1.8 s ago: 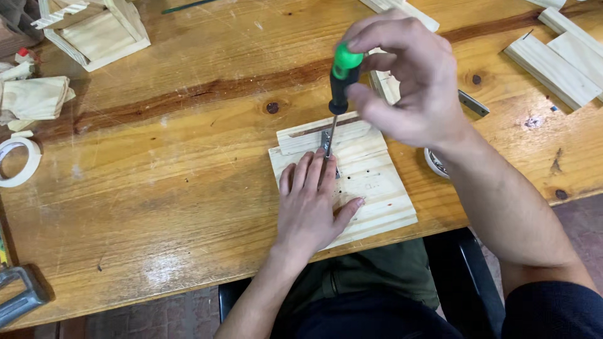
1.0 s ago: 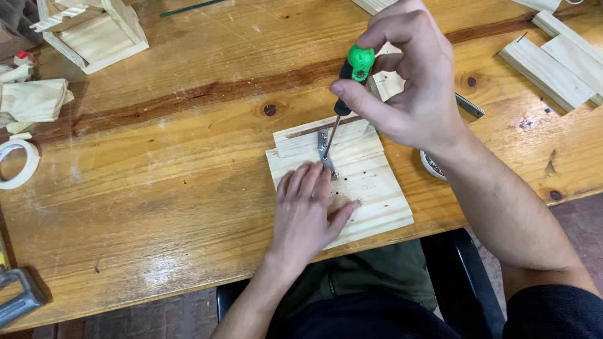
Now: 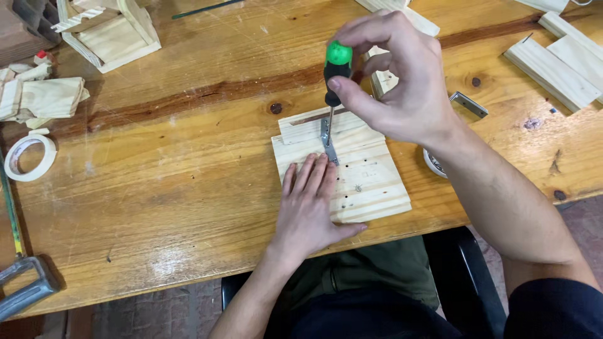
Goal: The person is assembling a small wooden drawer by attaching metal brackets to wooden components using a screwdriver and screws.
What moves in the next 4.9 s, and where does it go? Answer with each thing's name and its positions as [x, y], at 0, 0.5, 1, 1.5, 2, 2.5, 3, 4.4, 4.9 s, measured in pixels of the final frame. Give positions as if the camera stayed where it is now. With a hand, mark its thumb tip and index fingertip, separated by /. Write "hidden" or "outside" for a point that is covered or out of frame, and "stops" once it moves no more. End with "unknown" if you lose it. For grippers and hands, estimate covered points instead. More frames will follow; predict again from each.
green and black screwdriver: [334, 97] [472, 151] [440, 176] [416, 162] stops
small drilled wooden plank: [383, 79] [383, 79] [383, 79] [383, 79] [383, 79] [387, 75] [405, 82] [351, 176] [363, 177]
metal L-bracket: [462, 98] [462, 98] [462, 98] [462, 98] [462, 98] [462, 98] hidden [463, 97] [490, 88]
left hand: [367, 228]/[331, 163] [364, 225]/[332, 161] [360, 224]/[330, 163] [369, 209]/[332, 161] [406, 217]/[378, 172] [390, 204]/[370, 162] [378, 195]/[361, 155] [375, 187]/[373, 163] [383, 195]/[377, 173]
right hand: [332, 76]/[349, 42] [491, 154]/[513, 140] [444, 208]/[469, 207] [428, 197]/[439, 186] [460, 129]/[469, 127] [385, 109]/[409, 78] [417, 119]/[445, 78] [495, 115]/[487, 114] [530, 99]/[523, 97]

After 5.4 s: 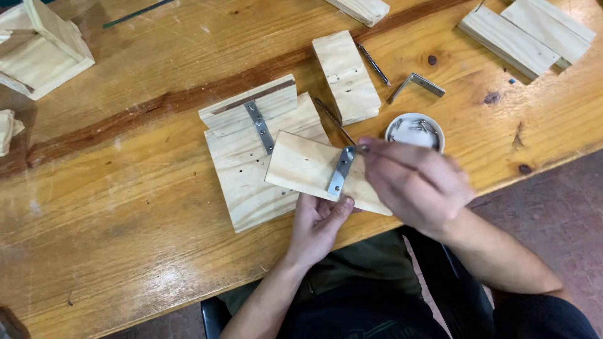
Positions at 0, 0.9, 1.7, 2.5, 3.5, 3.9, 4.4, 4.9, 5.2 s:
small drilled wooden plank: [328, 173] [330, 169] [324, 175] [330, 171] [332, 173] [332, 173] [331, 173] [344, 179] [346, 180]
metal L-bracket: [346, 160] [358, 161] [332, 187] [330, 182] [329, 188] [329, 188] [328, 186] [338, 187] [342, 189]
left hand: [352, 202]/[339, 171] [344, 199]/[327, 171] [344, 204]/[311, 166] [336, 188]/[312, 151] [338, 193]/[307, 151] [339, 192]/[309, 152] [339, 189]/[309, 149] [349, 192]/[323, 149] [352, 195]/[327, 150]
right hand: [366, 153]/[372, 157] [366, 168]/[368, 160] [316, 214]/[316, 207] [356, 186]/[355, 164] [358, 182]/[359, 162] [357, 183]/[357, 162] [358, 180]/[357, 159] [399, 138]/[396, 133] [391, 142]/[389, 138]

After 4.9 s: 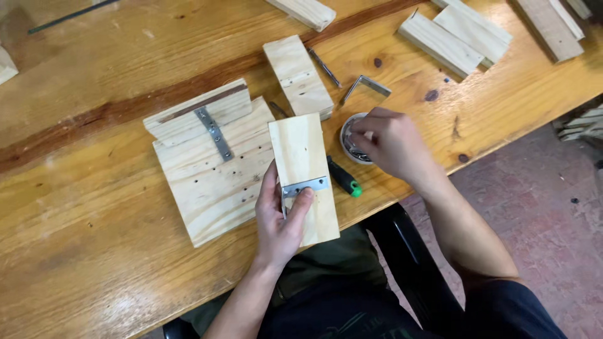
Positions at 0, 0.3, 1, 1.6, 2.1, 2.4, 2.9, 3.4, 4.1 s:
wooden base with upright side panel: [220, 162] [220, 162] [220, 162] [220, 162] [220, 162] [222, 155] [209, 128] [203, 124] [203, 124]
small drilled wooden plank: [304, 179] [307, 180] [303, 178] [292, 180] [288, 175] [294, 190] [280, 195] [273, 212] [295, 222]
metal L-bracket: [300, 187] [303, 189] [300, 187] [287, 190] [282, 196] [291, 207] [276, 207] [280, 218] [285, 220]
left hand: [311, 192]/[282, 151] [313, 194]/[286, 152] [307, 190]/[282, 151] [299, 191]/[271, 150] [277, 216]/[243, 174] [243, 224]/[246, 199] [222, 191]/[230, 168] [217, 206]/[227, 187] [261, 210]/[264, 203]
right hand: [354, 136]/[352, 131] [348, 141]/[346, 137] [353, 132]/[350, 130] [311, 183]/[307, 138] [298, 193]/[287, 164] [304, 199]/[292, 176] [289, 192]/[266, 167] [279, 206]/[271, 196] [305, 221]/[294, 190]

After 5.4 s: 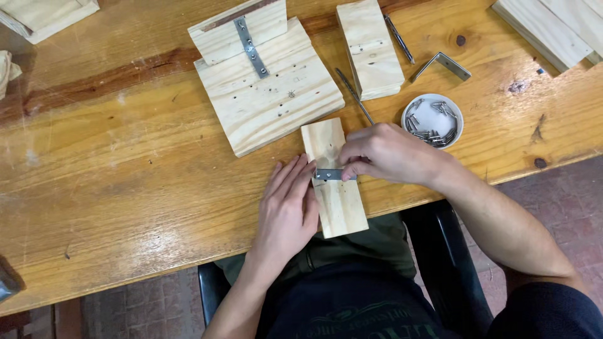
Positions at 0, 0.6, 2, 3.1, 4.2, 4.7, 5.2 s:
green and black screwdriver: [368, 118] [368, 118] [368, 118] [368, 118] [386, 144] [419, 113] [408, 121]
left hand: [306, 188]/[314, 161] [325, 186]/[323, 168] [318, 184]/[316, 169] [315, 185]/[313, 171] [326, 180]/[323, 170] [327, 179]/[327, 173] [326, 181]/[318, 169]
right hand: [343, 177]/[339, 165] [437, 108]/[442, 112] [378, 174]/[378, 179] [319, 176]/[308, 160] [388, 161]/[392, 139] [429, 139]/[438, 108] [449, 106]/[528, 21]

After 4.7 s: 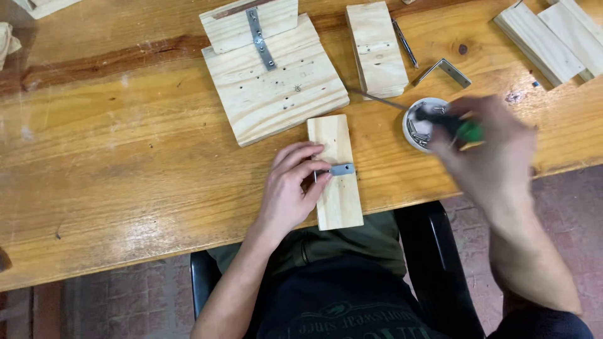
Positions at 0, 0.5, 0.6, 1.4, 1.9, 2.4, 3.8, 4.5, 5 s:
green and black screwdriver: [422, 114] [417, 117] [401, 118] [377, 113] [357, 107] [361, 115] [362, 139] [362, 153] [355, 150]
left hand: [329, 173]/[329, 167] [328, 175]/[321, 163] [327, 174]/[322, 164] [328, 176]/[327, 167] [326, 174]/[325, 168] [327, 175]/[326, 168] [325, 182]/[322, 157] stops
right hand: [430, 140]/[441, 111] [458, 104]/[538, 27] [432, 106]/[489, 38] [392, 94]/[441, 23] [367, 91]/[395, 22] [370, 103]/[412, 37] [389, 136]/[417, 86] [364, 154]/[433, 109] [380, 141]/[394, 99]

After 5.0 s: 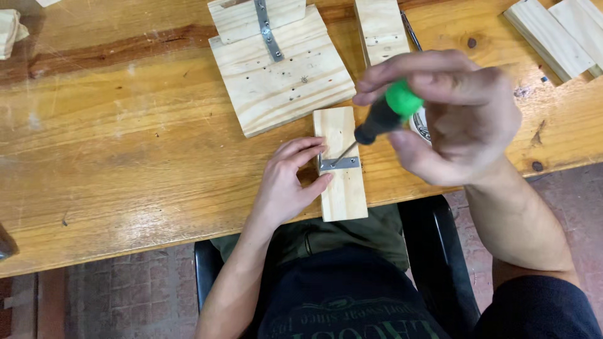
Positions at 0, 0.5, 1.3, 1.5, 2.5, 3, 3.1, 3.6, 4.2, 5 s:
green and black screwdriver: [366, 134] [376, 133] [371, 127] [366, 126] [388, 132] [407, 121] [396, 126] [385, 137] stops
small drilled wooden plank: [340, 165] [340, 165] [339, 165] [340, 165] [341, 165] [342, 165] [342, 164] [358, 163] [361, 162] [355, 163]
metal L-bracket: [337, 164] [337, 163] [337, 164] [337, 164] [339, 164] [339, 164] [339, 163] [354, 161] stops
left hand: [330, 174]/[327, 148] [332, 174]/[327, 149] [331, 174]/[326, 148] [331, 174]/[326, 149] [333, 173]/[329, 150] [337, 168]/[332, 156] [340, 170]/[331, 158] [358, 165]/[347, 156] [357, 167]/[348, 146] [359, 167]/[347, 160]
right hand: [390, 126]/[408, 78] [377, 126]/[453, 87] [376, 113]/[418, 75] [395, 113]/[403, 74] [385, 130]/[434, 90] [407, 145]/[450, 141] [395, 149]/[429, 152] [404, 151]/[425, 146] [433, 99]/[437, 99] [433, 112]/[436, 110]

